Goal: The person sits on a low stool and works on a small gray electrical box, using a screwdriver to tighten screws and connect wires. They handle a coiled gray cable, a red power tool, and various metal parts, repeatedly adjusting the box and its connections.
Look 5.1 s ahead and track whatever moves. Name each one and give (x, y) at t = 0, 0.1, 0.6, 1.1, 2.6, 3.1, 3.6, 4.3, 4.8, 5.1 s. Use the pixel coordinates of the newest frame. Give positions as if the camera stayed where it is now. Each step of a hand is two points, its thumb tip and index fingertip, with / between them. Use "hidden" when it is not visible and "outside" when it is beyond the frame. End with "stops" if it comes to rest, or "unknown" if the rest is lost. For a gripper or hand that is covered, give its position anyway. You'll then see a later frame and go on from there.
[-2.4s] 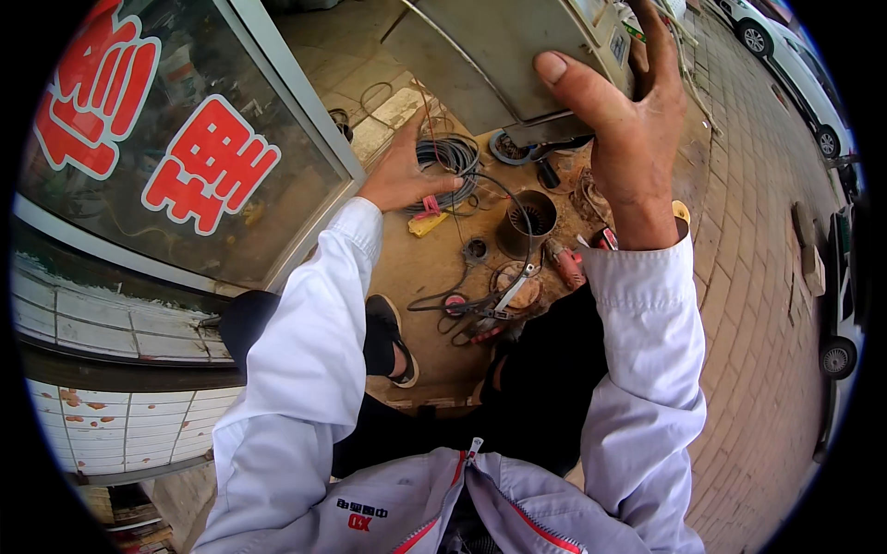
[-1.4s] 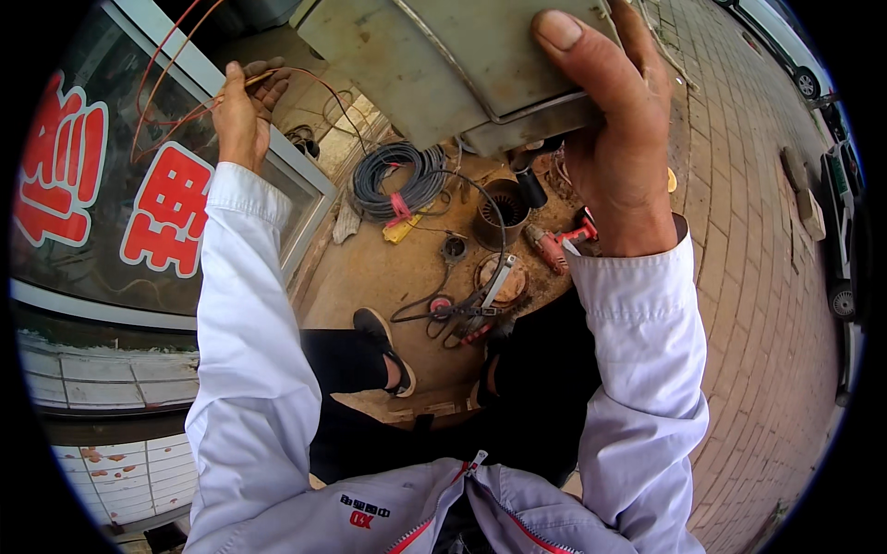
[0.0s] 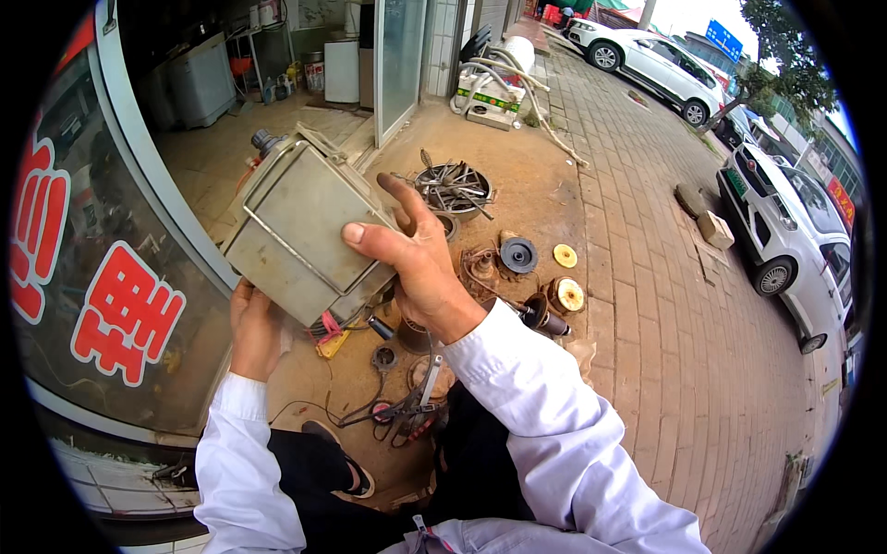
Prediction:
gray electrical meter box with test leads: (308, 229) (313, 216) (331, 246) (336, 340) (343, 268) (323, 332) (318, 307) (300, 332) (312, 320) (312, 320)
left hand: (266, 277)/(272, 265) (282, 288)/(287, 277) (300, 339)/(304, 324) (257, 336)/(240, 298) (207, 357)/(206, 344) (245, 244)/(263, 235) (225, 251)/(253, 243) (274, 329)/(242, 222) (250, 307)/(253, 273) (309, 354)/(267, 245)
right hand: (354, 229)/(377, 185) (357, 225)/(380, 179) (344, 301)/(357, 202) (358, 362)/(323, 255) (349, 310)/(367, 207) (389, 347)/(341, 233) (369, 322)/(359, 218) (335, 362)/(326, 251) (341, 354)/(335, 246) (341, 352)/(336, 249)

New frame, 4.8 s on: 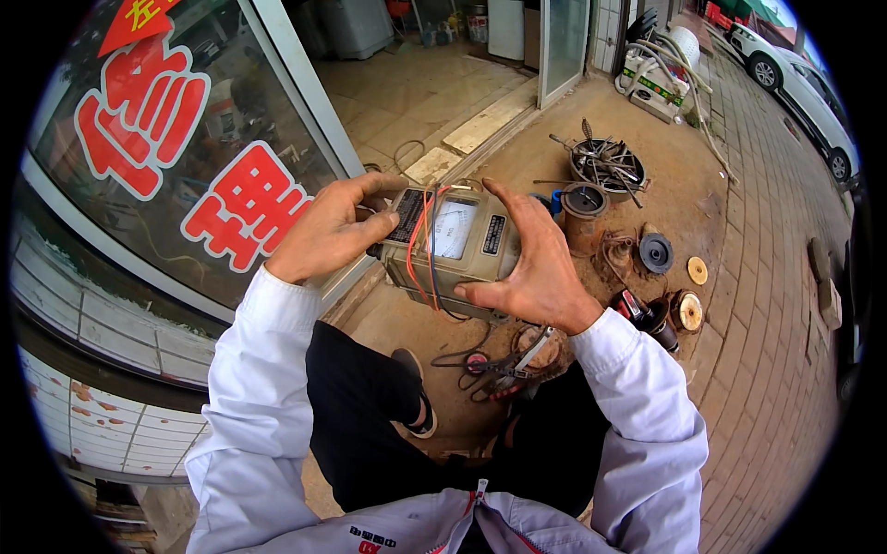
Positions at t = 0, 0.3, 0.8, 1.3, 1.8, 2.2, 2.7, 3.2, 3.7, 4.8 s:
gray electrical meter box with test leads: (450, 247) (449, 246) (466, 293) (373, 220) (394, 184) (409, 169) (406, 183) stops
left hand: (391, 219)/(401, 190) (437, 277)/(423, 165) (446, 341)/(461, 241) (367, 249)/(352, 174) (394, 200)/(374, 168) (410, 175)/(387, 160) (406, 189)/(380, 176) (403, 194)/(382, 176) (444, 168)/(432, 149) (444, 351)/(434, 347)
right hand: (469, 287)/(492, 181) (470, 286)/(492, 184) (465, 333)/(459, 234) (516, 402)/(512, 331) (475, 331)/(474, 324) (533, 312)/(523, 302) (556, 297)/(550, 290) (555, 284)/(548, 277) (548, 318)/(546, 295) (600, 359)/(615, 357)

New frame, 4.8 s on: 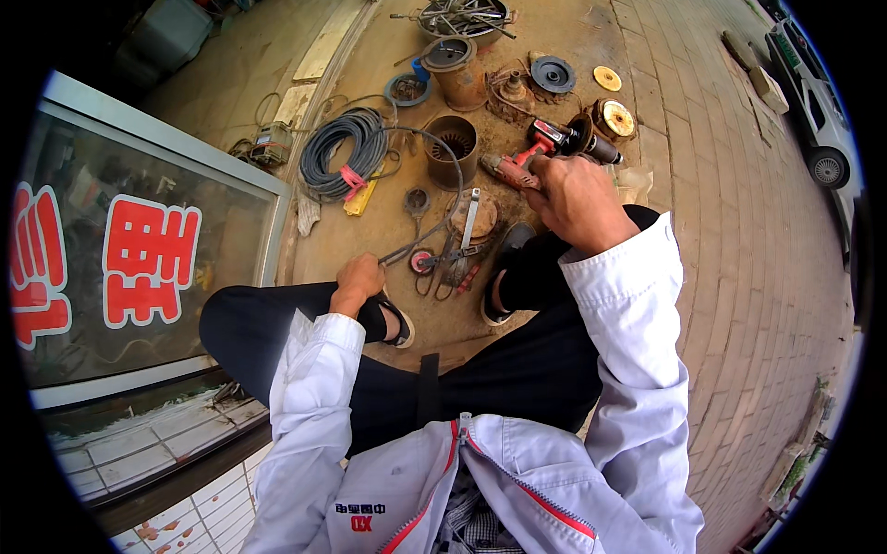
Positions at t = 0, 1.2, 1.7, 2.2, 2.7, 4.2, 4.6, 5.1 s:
gray cable end with round metal cap: (416, 202) hidden (312, 241) stops
motor rotor with shaft and round flange: (588, 140) (588, 140) (588, 140) (588, 140) (561, 130) (587, 136) (604, 133) (472, 68)
left hand: (382, 269)/(372, 270) (241, 130)/(234, 114) (313, 214)/(301, 168) (306, 183)/(320, 145) (315, 189)/(320, 156) (312, 177)/(319, 154) (305, 194)/(317, 163) (314, 228)/(332, 176)
right hand: (530, 194)/(547, 186) (589, 152)/(599, 151) (613, 127)/(623, 132) (591, 117)/(606, 120) (540, 116)/(553, 116) (547, 135)/(559, 135) (608, 86)/(616, 109) outside/(535, 18)

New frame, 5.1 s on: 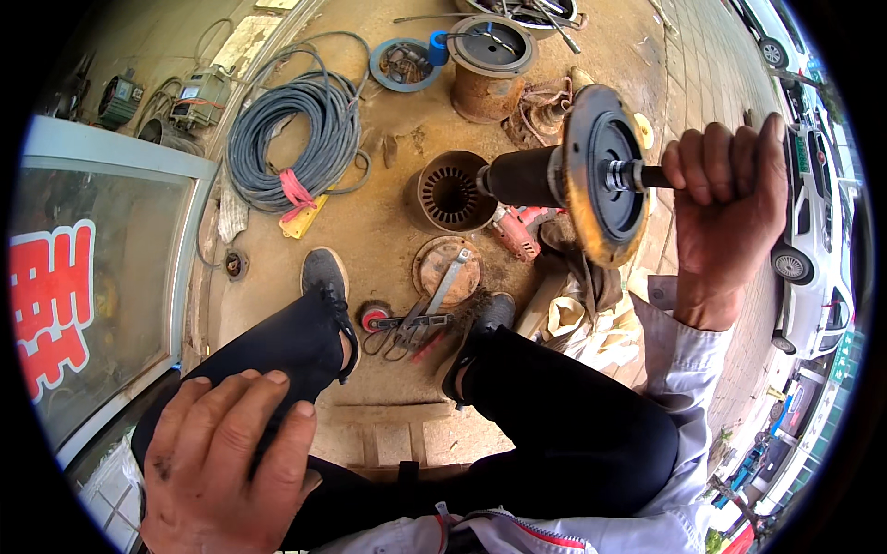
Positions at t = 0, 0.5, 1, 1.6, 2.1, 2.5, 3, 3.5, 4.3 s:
motor rotor with shaft and round flange: (599, 176) (489, 184) (469, 183) (450, 192) (465, 197) stops
left hand: (274, 461)/(296, 408) (267, 463)/(268, 420) (257, 453)/(266, 411) (258, 453)/(267, 418) (287, 451)/(287, 403) (291, 438)/(292, 394) (293, 385)/(282, 341) (386, 351)/(374, 340) (430, 351)/(416, 338)
right hand: (778, 124)/(749, 191) (597, 91)/(586, 158) (557, 105)/(550, 167) (491, 143)/(491, 193) (630, 221)/(626, 193) (554, 413)/(577, 391) (660, 436)/(670, 397) (662, 359)/(679, 344) (662, 369)/(676, 366)

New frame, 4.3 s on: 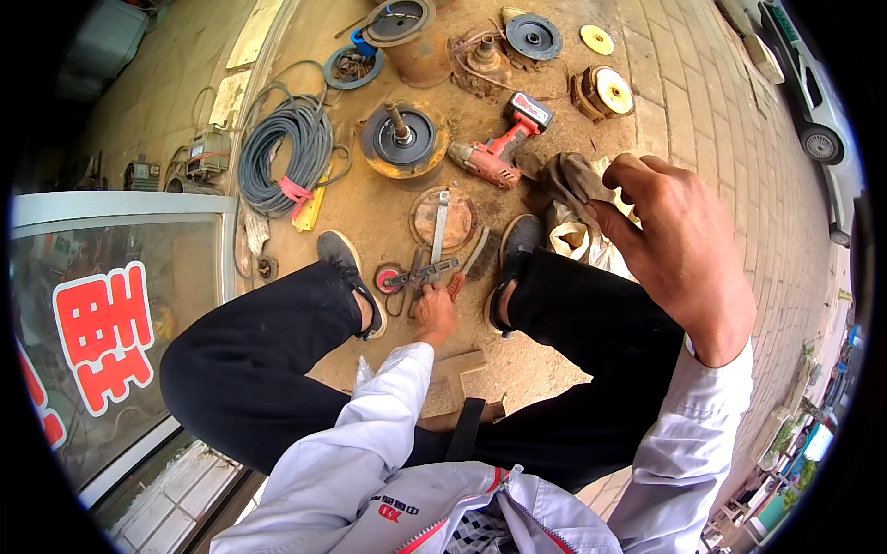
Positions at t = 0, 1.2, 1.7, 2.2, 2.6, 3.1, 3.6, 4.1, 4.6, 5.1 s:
red-handled wire brush: (466, 269) (544, 204) (508, 232) (481, 244) (474, 252) stops
metal bar tool with red wheel: (389, 280) (389, 280) (389, 280) (389, 280) (389, 280) (432, 262) (465, 150) (457, 124) (461, 144) (506, 105)
left hand: (457, 304)/(441, 295) (442, 236)/(435, 216) (427, 85)/(401, 60) (439, 78)/(419, 93) (436, 80)/(423, 89) (405, 55)/(407, 59) (422, 179)/(368, 116) stops
right hand: (606, 207)/(630, 201) (510, 226)/(524, 242) (496, 253)/(506, 253) (449, 291)/(447, 286) (439, 290)/(442, 285) (451, 293)/(458, 289) (474, 206)/(486, 176) (462, 179)/(469, 145) (464, 202)/(473, 170) (563, 144)/(547, 119)

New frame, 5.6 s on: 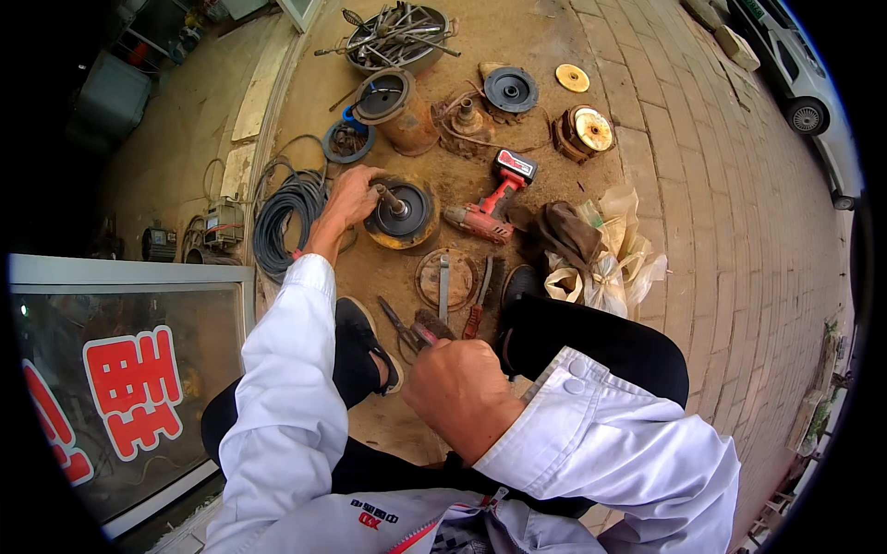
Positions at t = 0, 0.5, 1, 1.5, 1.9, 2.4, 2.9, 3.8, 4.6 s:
metal bar tool with red wheel: (431, 330) (428, 331) (433, 333) (435, 335) (432, 339) (448, 343) (456, 335) (472, 279) (459, 212)
thin black rubber O-ring: hidden hidden (392, 213) (401, 179) (349, 94) (348, 121) (351, 120) hidden hidden
left hand: (379, 193)/(382, 174) (375, 196)/(369, 189) (382, 194)/(377, 189) (383, 163)/(379, 161) (289, 101)/(295, 90) (327, 113)/(324, 114) (354, 103)/(346, 98) (395, 280)/(394, 282) (419, 246)/(374, 183)
right hand: (442, 390)/(445, 389) (442, 399)/(445, 393) (441, 400)/(448, 399) (440, 400)/(438, 394) (429, 394)/(400, 364) (450, 410)/(453, 407) (456, 396)/(466, 398) (487, 314)/(498, 318) (472, 260)/(475, 238)

